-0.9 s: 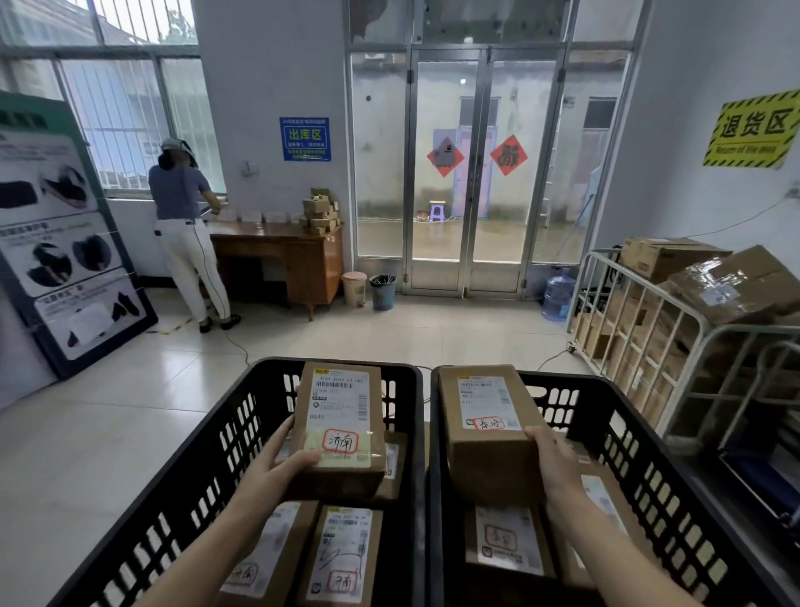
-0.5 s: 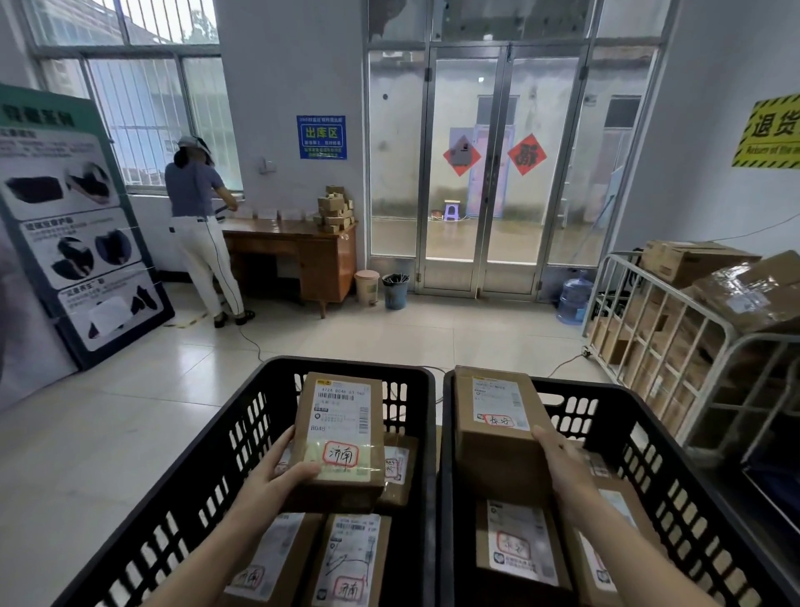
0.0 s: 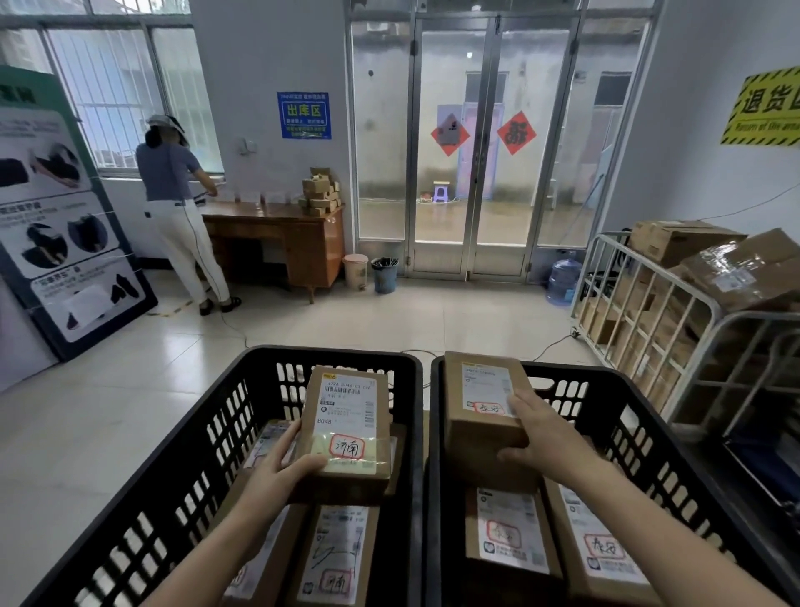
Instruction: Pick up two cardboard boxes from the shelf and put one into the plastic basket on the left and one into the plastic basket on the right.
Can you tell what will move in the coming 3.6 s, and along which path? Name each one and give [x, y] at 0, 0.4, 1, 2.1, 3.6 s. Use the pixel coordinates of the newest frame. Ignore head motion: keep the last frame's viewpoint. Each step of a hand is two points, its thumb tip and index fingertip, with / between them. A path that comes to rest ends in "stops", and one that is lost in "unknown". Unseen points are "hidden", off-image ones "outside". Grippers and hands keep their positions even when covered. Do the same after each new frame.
small taped cardboard box with white and yellow label: [345, 432] [327, 437] [316, 495] [275, 426] [294, 414]
left hand: [336, 461]/[309, 418] [311, 473]/[292, 422] [295, 521]/[285, 483] [259, 437]/[260, 426] [305, 450]/[302, 389]
right hand: [491, 451]/[504, 387] [492, 452]/[505, 387] [393, 496]/[412, 417] [372, 479]/[381, 419] [352, 464]/[359, 407]

